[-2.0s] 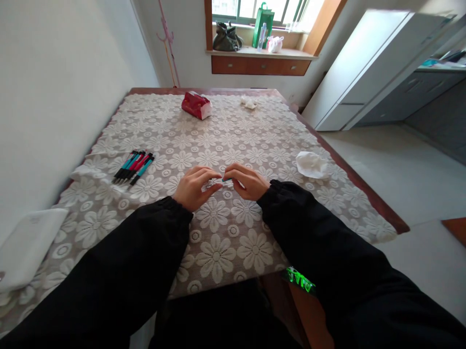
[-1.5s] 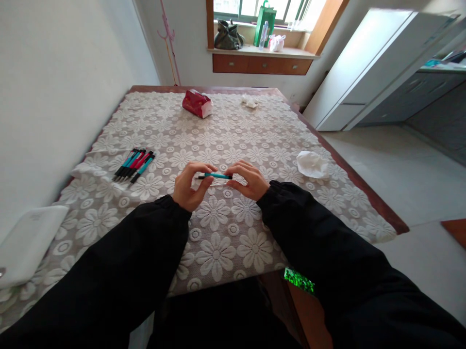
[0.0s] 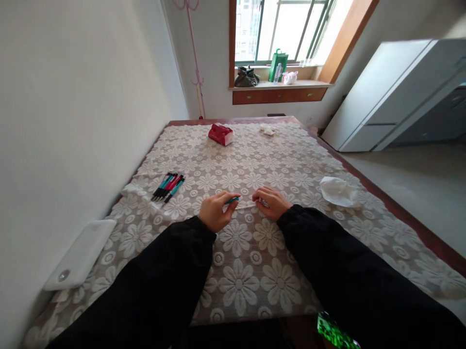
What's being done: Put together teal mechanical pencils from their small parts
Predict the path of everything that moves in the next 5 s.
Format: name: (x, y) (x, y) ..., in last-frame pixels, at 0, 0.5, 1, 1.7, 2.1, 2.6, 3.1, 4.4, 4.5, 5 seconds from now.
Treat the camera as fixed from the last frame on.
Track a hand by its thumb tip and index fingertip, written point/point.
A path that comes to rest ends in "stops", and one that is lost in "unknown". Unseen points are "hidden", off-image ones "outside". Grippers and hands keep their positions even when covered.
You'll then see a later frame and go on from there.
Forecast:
teal pencil barrel: (231, 201) (226, 198) (233, 201) (223, 194) (232, 202) (236, 205) (235, 207) (229, 203) (228, 202) (232, 206)
thin white inner tube: (245, 206) (246, 201) (246, 195) (256, 193) (261, 193) (258, 191) (257, 191) (262, 194) (263, 194) (264, 203)
left hand: (236, 202)/(241, 196) (231, 199)/(233, 194) (238, 204)/(241, 197) (228, 194)/(232, 192) (238, 204)/(241, 200) (242, 208)/(242, 205) (243, 209)/(242, 206) (238, 204)/(237, 201) (237, 202)/(236, 200) (240, 206)/(239, 203)
right hand: (257, 202)/(253, 202) (249, 202)/(248, 205) (251, 191)/(251, 190) (263, 194)/(265, 193) (256, 203)/(260, 198) (242, 205)/(257, 201) (242, 205)/(255, 201) (255, 194)/(249, 196) (255, 194)/(249, 197) (251, 200)/(254, 199)

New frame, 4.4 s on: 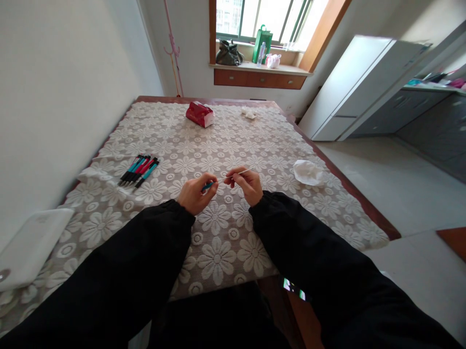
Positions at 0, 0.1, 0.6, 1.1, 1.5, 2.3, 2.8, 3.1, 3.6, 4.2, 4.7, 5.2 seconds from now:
teal pencil barrel: (208, 185) (207, 184) (210, 188) (208, 188) (212, 190) (198, 185) (203, 185) (207, 187) stops
thin white inner tube: (240, 174) (241, 173) (242, 183) (244, 182) (241, 185) (209, 176) (216, 184) (218, 183) hidden hidden hidden (222, 180)
left hand: (217, 185)/(216, 183) (215, 183)/(215, 182) (218, 187)/(218, 185) (218, 186)/(218, 185) (221, 190)/(220, 187) (207, 178)/(209, 173) (213, 183)/(213, 184) (217, 184)/(216, 185) (213, 182)/(214, 183) (214, 182)/(216, 177) (211, 184)/(213, 187) (217, 184)/(216, 181)
right hand: (233, 174)/(228, 177) (233, 174)/(227, 178) (229, 180)/(232, 180) (237, 168)/(232, 181) (235, 170)/(231, 185) (219, 190)/(215, 177) (217, 194)/(212, 192) (220, 187)/(219, 190) (233, 170)/(232, 171) (233, 169)/(236, 170) (231, 172)/(235, 173) (224, 179)/(229, 176)

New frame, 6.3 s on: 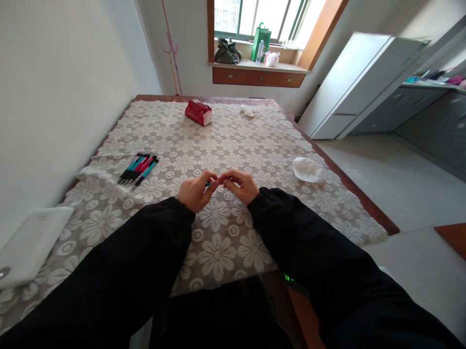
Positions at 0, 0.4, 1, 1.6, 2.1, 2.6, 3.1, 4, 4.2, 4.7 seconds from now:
teal pencil barrel: (208, 183) (208, 182) (199, 178) (204, 180) (206, 184) (206, 182) (205, 182) (206, 183) (208, 185) (209, 186)
black pencil grip section: hidden hidden (213, 179) (225, 179) (232, 170) (226, 175) (228, 173) (226, 177) (227, 180) (226, 183)
left hand: (218, 183)/(216, 178) (217, 183)/(216, 179) (208, 174)/(207, 173) (211, 178)/(212, 178) (213, 181)/(215, 181) (214, 181)/(215, 182) (214, 181)/(214, 180) (214, 183)/(215, 181) stops
right hand: (223, 182)/(219, 181) (221, 183)/(220, 170) (218, 187)/(212, 184) (227, 182)/(228, 182) (233, 168)/(236, 165) (228, 173)/(232, 168) (230, 173)/(235, 168) (229, 177)/(231, 174) (229, 180)/(230, 177) (227, 183)/(227, 180)

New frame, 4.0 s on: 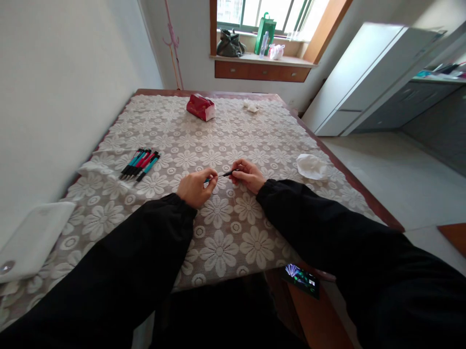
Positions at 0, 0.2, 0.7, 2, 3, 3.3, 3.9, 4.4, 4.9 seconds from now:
black pencil grip section: (229, 174) (229, 177) (229, 180) (261, 185) (260, 177) (253, 164) (259, 158) (247, 146) (228, 165)
right hand: (231, 174)/(234, 170) (232, 177)/(232, 174) (229, 179)/(229, 176) (261, 179)/(263, 183) (253, 169)/(250, 178) (253, 164)/(253, 162) (257, 159)/(255, 160) (247, 141)/(249, 145) (230, 163)/(228, 163)

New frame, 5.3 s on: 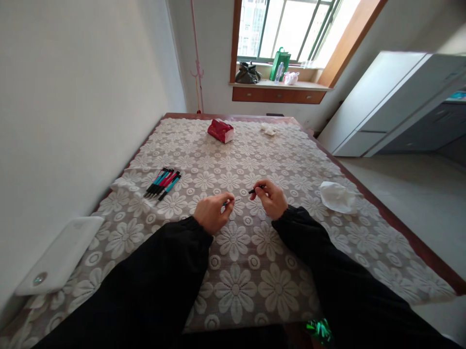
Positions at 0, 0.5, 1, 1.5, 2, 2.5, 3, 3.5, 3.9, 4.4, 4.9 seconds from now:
teal pencil barrel: (226, 204) (226, 203) (230, 205) (236, 206) (232, 203) (235, 204) (234, 205) (234, 205) (236, 203) stops
black pencil grip section: (254, 190) (248, 196) (242, 203) (247, 206) (242, 202) (241, 205) (242, 204) (244, 204) (245, 203) (247, 199) (249, 201)
left hand: (232, 202)/(233, 202) (232, 203)/(234, 202) (236, 206)/(237, 205) (236, 209)/(241, 204) (235, 205)/(239, 202) (238, 208)/(240, 204) (238, 208)/(241, 201) (240, 207)/(237, 203) (238, 205)/(235, 204) (237, 205)/(235, 203) (233, 200)/(230, 207)
right hand: (254, 188)/(254, 188) (250, 197)/(249, 194) (244, 205)/(245, 201) (242, 208)/(245, 205) (242, 208)/(243, 198) (244, 204)/(246, 208) (242, 208)/(247, 211) (248, 201)/(255, 213) (248, 201)/(253, 210) (249, 201)/(248, 202) (253, 199)/(251, 201)

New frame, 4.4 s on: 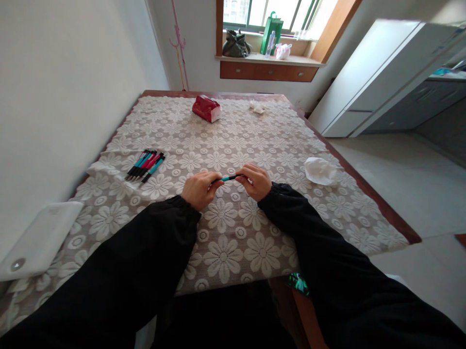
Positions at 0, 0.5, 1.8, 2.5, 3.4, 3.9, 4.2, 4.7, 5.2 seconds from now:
teal pencil barrel: (224, 179) (225, 179) (225, 179) (231, 174) (243, 170) hidden hidden hidden (265, 156)
black pencil grip section: (233, 176) (236, 178) (233, 168) (238, 155) (248, 148) (249, 153) (257, 149) stops
teal and black mechanical pencil: (154, 169) (154, 169) (154, 169) (154, 169) (154, 169) (160, 159) (163, 157) (201, 164) (218, 173)
left hand: (223, 182)/(222, 181) (219, 177)/(218, 185) (226, 188)/(222, 185) (229, 198)/(230, 184) (217, 176)/(216, 178) (156, 167)/(158, 160) (161, 166)/(166, 156) (197, 158)/(189, 148) (217, 173)/(218, 172)
right hand: (235, 177)/(234, 179) (238, 175)/(237, 178) (229, 173)/(224, 166) (231, 166)/(227, 164) (243, 157)/(235, 151) (257, 166)/(249, 159) (263, 165)/(254, 154) (242, 159)/(238, 160) (223, 181)/(225, 180)

